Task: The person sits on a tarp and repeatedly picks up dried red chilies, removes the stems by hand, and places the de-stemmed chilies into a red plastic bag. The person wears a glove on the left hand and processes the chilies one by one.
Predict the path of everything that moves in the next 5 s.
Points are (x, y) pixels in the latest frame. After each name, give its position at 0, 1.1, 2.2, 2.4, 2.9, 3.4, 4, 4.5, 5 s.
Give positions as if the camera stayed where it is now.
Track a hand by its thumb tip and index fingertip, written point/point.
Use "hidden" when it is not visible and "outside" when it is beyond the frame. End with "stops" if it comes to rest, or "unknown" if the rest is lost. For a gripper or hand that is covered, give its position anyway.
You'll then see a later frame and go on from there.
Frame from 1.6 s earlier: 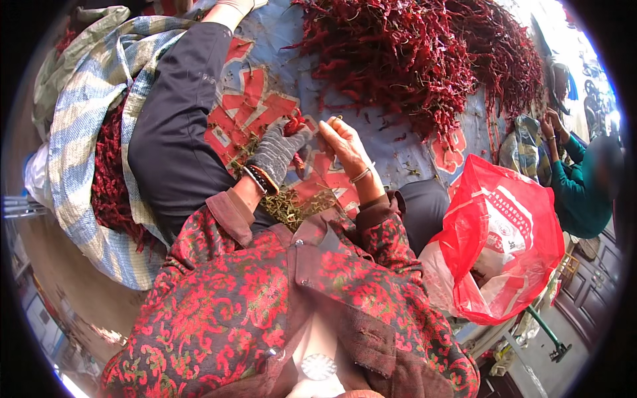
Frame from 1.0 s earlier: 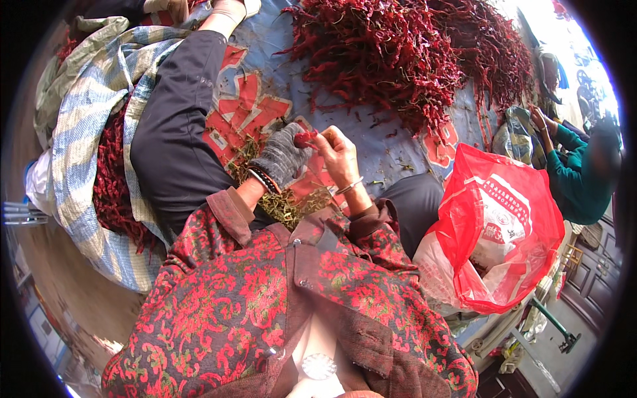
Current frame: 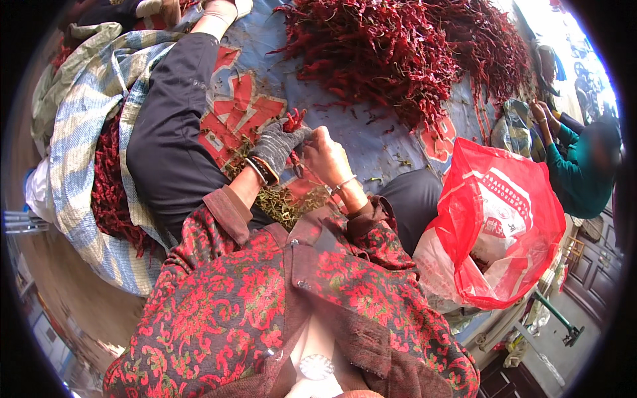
bunch of dried red chilies: (294, 125) (296, 128) (292, 125) (295, 131) (285, 121) (274, 120) (272, 123) (280, 123) (280, 125)
dried red chili: hidden hidden hidden hidden hidden hidden (319, 99) (300, 137) hidden
left hand: (309, 134)/(305, 131) (308, 133)/(307, 130) (309, 133)/(308, 129) (311, 138)/(308, 138) (305, 125)/(303, 128) (289, 123)/(287, 122) (293, 126)/(289, 123) (300, 126)/(298, 124) (295, 126)/(295, 124)
right hand: (306, 148)/(315, 136) (317, 148)/(319, 140) (314, 137)/(312, 134) (309, 126)/(312, 126) (332, 88)/(335, 69) (340, 138)/(334, 128) (327, 106)/(331, 100) (309, 143)/(310, 133) (322, 129)/(334, 125)

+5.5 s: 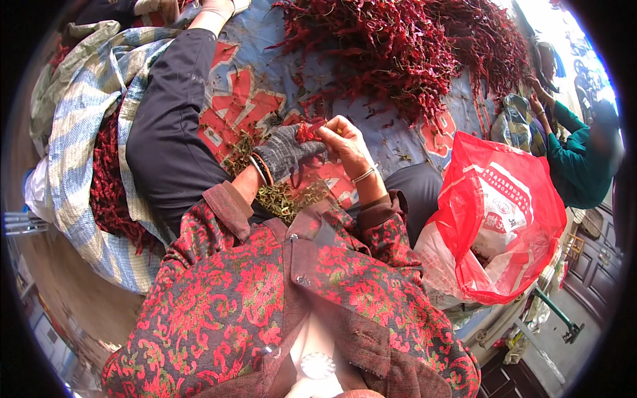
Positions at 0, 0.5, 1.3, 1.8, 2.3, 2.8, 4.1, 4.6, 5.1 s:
bunch of dried red chilies: (305, 133) (278, 134) (287, 123) (258, 120) (271, 134) (282, 131) (288, 132) (264, 133) (277, 138)
left hand: (323, 146)/(325, 138) (293, 123)/(302, 124) (304, 128)/(307, 124) (265, 104)/(267, 103) (288, 126)/(285, 123) (298, 139)/(297, 133) (304, 137)/(301, 136) (279, 126)/(277, 124) (290, 138)/(288, 138)
right hand: (321, 129)/(326, 134) (310, 186)/(306, 170) (313, 121)/(310, 121) (319, 185)/(309, 181) (306, 132)/(312, 128) (294, 129)/(296, 124) (305, 145)/(311, 138) (298, 137)/(306, 130) (294, 149)/(298, 143)

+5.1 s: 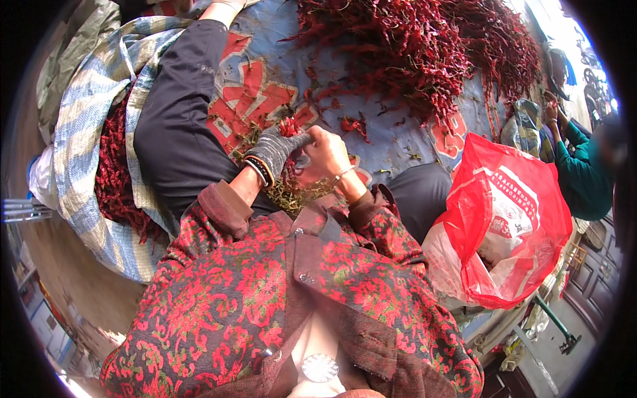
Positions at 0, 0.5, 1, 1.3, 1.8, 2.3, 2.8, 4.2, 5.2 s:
bunch of dried red chilies: (290, 130) (300, 129) (305, 128) (306, 139) (301, 143) (307, 134) (313, 148) (292, 135) (298, 128)
curled dried red chili: (351, 125) (350, 125) (331, 142) (316, 135) hidden hidden hidden hidden hidden
thin dried red chili: hidden hidden hidden (364, 127) (364, 127) (335, 145) (321, 147) hidden hidden
left hand: (303, 131)/(300, 131) (315, 135)/(314, 132) (326, 136)/(326, 134) (319, 157)/(318, 154) (321, 146)/(324, 146) (324, 137)/(326, 130) (330, 158)/(332, 154) (308, 132)/(305, 131) (317, 131)/(320, 126)
right hand: (305, 143)/(310, 137) (353, 134)/(358, 128) (338, 135)/(341, 127) (324, 153)/(321, 145) (338, 155)/(338, 145) (342, 129)/(342, 126) (328, 151)/(325, 149) (335, 112)/(331, 105) (324, 132)/(323, 129)

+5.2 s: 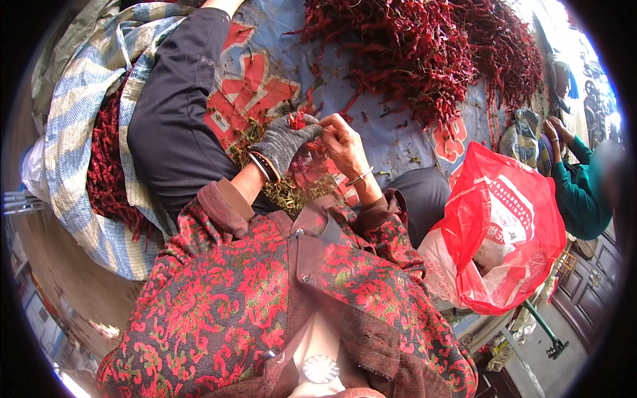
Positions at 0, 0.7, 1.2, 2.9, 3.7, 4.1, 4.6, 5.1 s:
bunch of dried red chilies: (298, 125) (315, 168) (301, 133) (265, 129) (301, 137) (316, 151) (406, 178) (309, 126)
dried red chili: hidden hidden hidden (331, 116) (331, 134) (346, 145) (422, 186) hidden
left hand: (318, 129)/(320, 125) (333, 173)/(333, 171) (318, 138)/(319, 139) (277, 109)/(276, 104) (324, 142)/(326, 139) (341, 160)/(347, 144) (430, 180)/(429, 176) (300, 98)/(320, 89)
right hand: (324, 131)/(323, 128) (337, 117)/(335, 114) (322, 140)/(321, 136) (324, 127)/(328, 118) (330, 152)/(330, 148) (340, 165)/(341, 152) (420, 190)/(428, 182) (479, 224)/(488, 216)

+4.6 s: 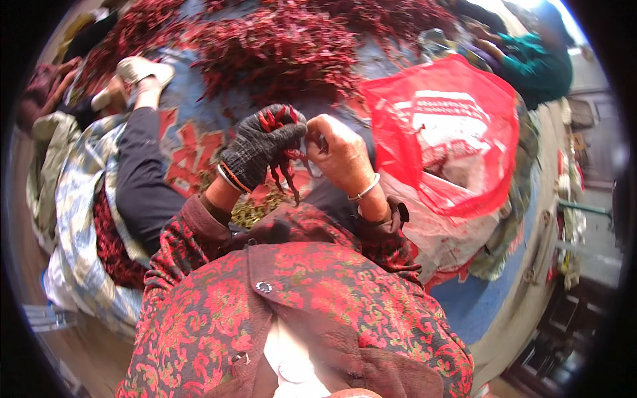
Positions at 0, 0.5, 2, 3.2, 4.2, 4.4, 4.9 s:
bunch of dried red chilies: (281, 134) (216, 145) (116, 218) hidden hidden hidden hidden
small bunch of dried red chilies: hidden hidden hidden hidden (229, 151) (234, 154) (273, 169)
long dried red chili: (264, 121) (264, 121) (264, 121) (267, 128) (228, 150) hidden hidden
left hand: (300, 125)/(300, 123) (200, 131)/(211, 119) (111, 233)/(96, 229) (238, 154)/(243, 154) (240, 152)/(242, 151) (247, 156)/(250, 155) (260, 163)/(261, 165)
right hand: (316, 141)/(315, 130) (401, 137)/(402, 123) (280, 154)/(279, 151) (270, 144)/(277, 138) (247, 158)/(251, 154) (247, 153)/(251, 152) (261, 145)/(268, 145)

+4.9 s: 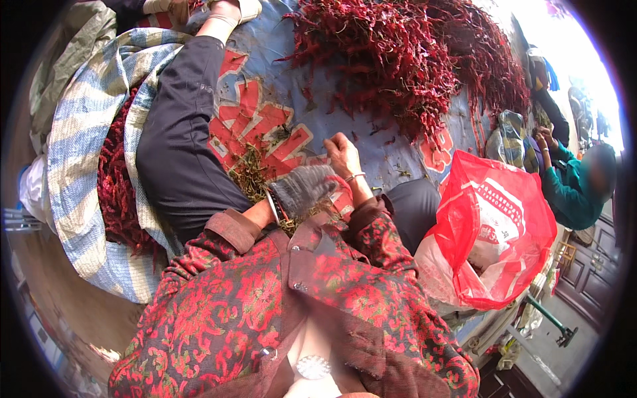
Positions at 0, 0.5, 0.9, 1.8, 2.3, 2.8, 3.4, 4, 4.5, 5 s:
small bunch of dried red chilies: (333, 182) (284, 134) (294, 133) (317, 152) (272, 128) (299, 159) (290, 147) (282, 136) (315, 144) (295, 123)
dried red chili: hidden hidden hidden (313, 101) (298, 129) (306, 159) hidden hidden hidden hidden
dried red chili: hidden hidden hidden hidden hidden hidden hidden (323, 92) (317, 143) hidden
left hand: (323, 170)/(322, 170) (304, 138)/(299, 136) (307, 143)/(306, 143) (313, 162)/(315, 152) (289, 131)/(288, 131) (306, 168)/(312, 153) (286, 159)/(283, 151) (300, 139)/(298, 138) (317, 150)/(320, 144) (312, 139)/(313, 137)
right hand: (323, 143)/(328, 145) (332, 127)/(334, 126) (310, 155)/(312, 153) (316, 108)/(321, 102) (304, 129)/(307, 123) (309, 155)/(311, 150) (498, 226)/(510, 220) (336, 109)/(338, 98) (324, 147)/(330, 141) (341, 123)/(347, 122)

